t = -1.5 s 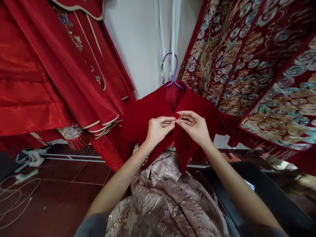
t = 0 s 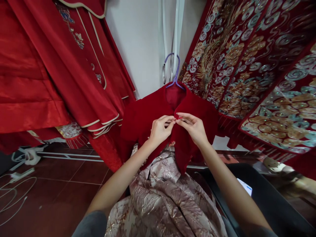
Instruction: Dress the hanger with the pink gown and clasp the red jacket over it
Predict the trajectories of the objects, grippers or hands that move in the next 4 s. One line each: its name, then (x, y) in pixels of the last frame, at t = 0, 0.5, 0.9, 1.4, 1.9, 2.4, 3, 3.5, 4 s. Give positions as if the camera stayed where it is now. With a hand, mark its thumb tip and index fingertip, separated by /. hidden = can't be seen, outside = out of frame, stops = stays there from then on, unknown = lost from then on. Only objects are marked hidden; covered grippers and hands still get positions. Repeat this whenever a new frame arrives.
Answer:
left hand: (175, 122)/(178, 119) (174, 122)/(174, 118) (170, 126)/(173, 123) (158, 135)/(153, 133) (155, 135)/(152, 133) (155, 135)/(154, 132) (155, 140)/(155, 135) (159, 154)/(160, 147) (159, 158)/(151, 145)
right hand: (176, 121)/(177, 114) (175, 125)/(181, 113) (181, 143)/(184, 131) (168, 158)/(173, 148) (159, 141)/(160, 136) (159, 136)/(157, 133) (160, 137)/(160, 132) (164, 158)/(165, 157) (166, 157)/(167, 155)

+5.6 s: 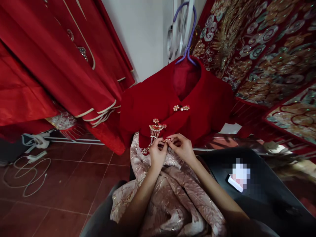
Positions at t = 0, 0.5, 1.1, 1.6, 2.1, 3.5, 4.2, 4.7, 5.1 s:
red velvet jacket: (176, 109) (177, 112) (175, 114) (176, 116) (176, 115) (178, 121) (178, 121) (179, 121) (188, 127)
left hand: (165, 143)/(164, 139) (166, 143)/(164, 140) (165, 145)/(164, 141) (163, 146)/(160, 143) (166, 148)/(165, 144) (162, 127)/(161, 124) (158, 129)/(158, 124) (161, 127)/(160, 125) (185, 122)/(185, 116)
right hand: (168, 141)/(167, 138) (171, 143)/(170, 140) (168, 144)/(167, 141) (172, 148)/(169, 142) (174, 146)/(173, 141) (179, 160)/(180, 157) (177, 159)/(178, 155) (177, 159)/(178, 156) (184, 162)/(185, 158)

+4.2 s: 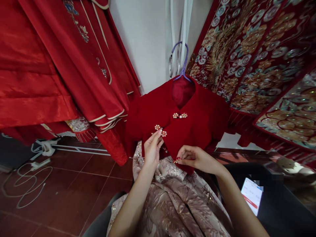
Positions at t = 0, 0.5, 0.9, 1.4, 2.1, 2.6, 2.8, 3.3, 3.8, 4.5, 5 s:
red velvet jacket: (177, 123) (177, 123) (184, 127) (185, 128) (176, 132) (179, 101) (179, 107) (141, 152) stops
pink brocade gown: (172, 199) (172, 199) (172, 199) (172, 199) (172, 199) (172, 199) (172, 199) (172, 199) (171, 180) (171, 184) (172, 183)
left hand: (160, 133)/(161, 130) (163, 132)/(162, 131) (184, 126)/(185, 122) (184, 119)/(186, 119) (160, 111)/(163, 98) (131, 103)/(133, 99) (132, 100)/(134, 99) (136, 115)/(138, 112) (147, 101)/(149, 98) (139, 120)/(142, 122) (155, 106)/(157, 110)
right hand: (178, 162)/(179, 160) (178, 162)/(179, 160) (185, 165)/(185, 163) (185, 163)/(184, 162) (185, 117)/(197, 99) (231, 105)/(226, 99) unknown

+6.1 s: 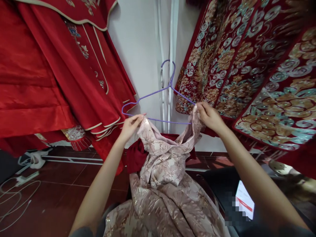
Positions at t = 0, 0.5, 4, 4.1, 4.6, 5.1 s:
red velvet jacket: (134, 157) (134, 157) (172, 113) (172, 114) (173, 105) (170, 113)
pink brocade gown: (165, 183) (165, 180) (164, 202) stops
left hand: (143, 117)/(145, 117) (124, 116)/(125, 115) (138, 107)/(138, 104) (141, 114)/(139, 110) (127, 89)/(122, 91) (154, 116)/(153, 114)
right hand: (198, 105)/(195, 106) (203, 103)/(201, 107) unknown

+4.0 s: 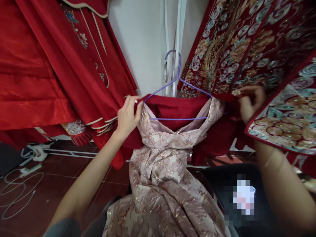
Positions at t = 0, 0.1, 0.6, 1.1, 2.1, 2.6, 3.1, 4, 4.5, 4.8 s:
red velvet jacket: (177, 109) (176, 111) (180, 100) (175, 109) (173, 126) (174, 126) (174, 126) (174, 126) (172, 127) (171, 127)
left hand: (140, 103)/(140, 99) (143, 110)/(142, 105) (129, 83)/(123, 84) (157, 113)/(156, 110) (170, 123)/(171, 121) (169, 123)/(172, 122) (174, 124)/(173, 123) (165, 128)/(169, 128) (167, 144)/(169, 148) (165, 142)/(165, 141)

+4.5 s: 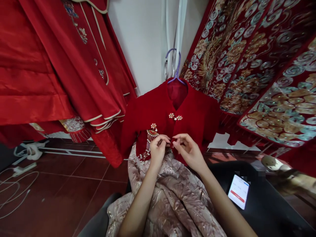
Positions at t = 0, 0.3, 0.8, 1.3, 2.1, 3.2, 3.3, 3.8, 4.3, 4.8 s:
left hand: (167, 140)/(169, 144) (165, 139)/(164, 138) (164, 138)/(156, 130) (158, 136)/(156, 130) (162, 136)/(158, 127) (157, 145)/(156, 137) (160, 150)/(158, 142) (158, 153)/(150, 141) (156, 151)/(150, 142) (155, 150)/(153, 146)
right hand: (175, 143)/(176, 139) (170, 145)/(171, 140) (170, 144)/(171, 141) (160, 133)/(160, 126) (163, 132)/(161, 125) (168, 137)/(166, 135) (169, 144)/(169, 142) (165, 152)/(166, 149) (162, 151)/(163, 149) (159, 147)/(160, 147)

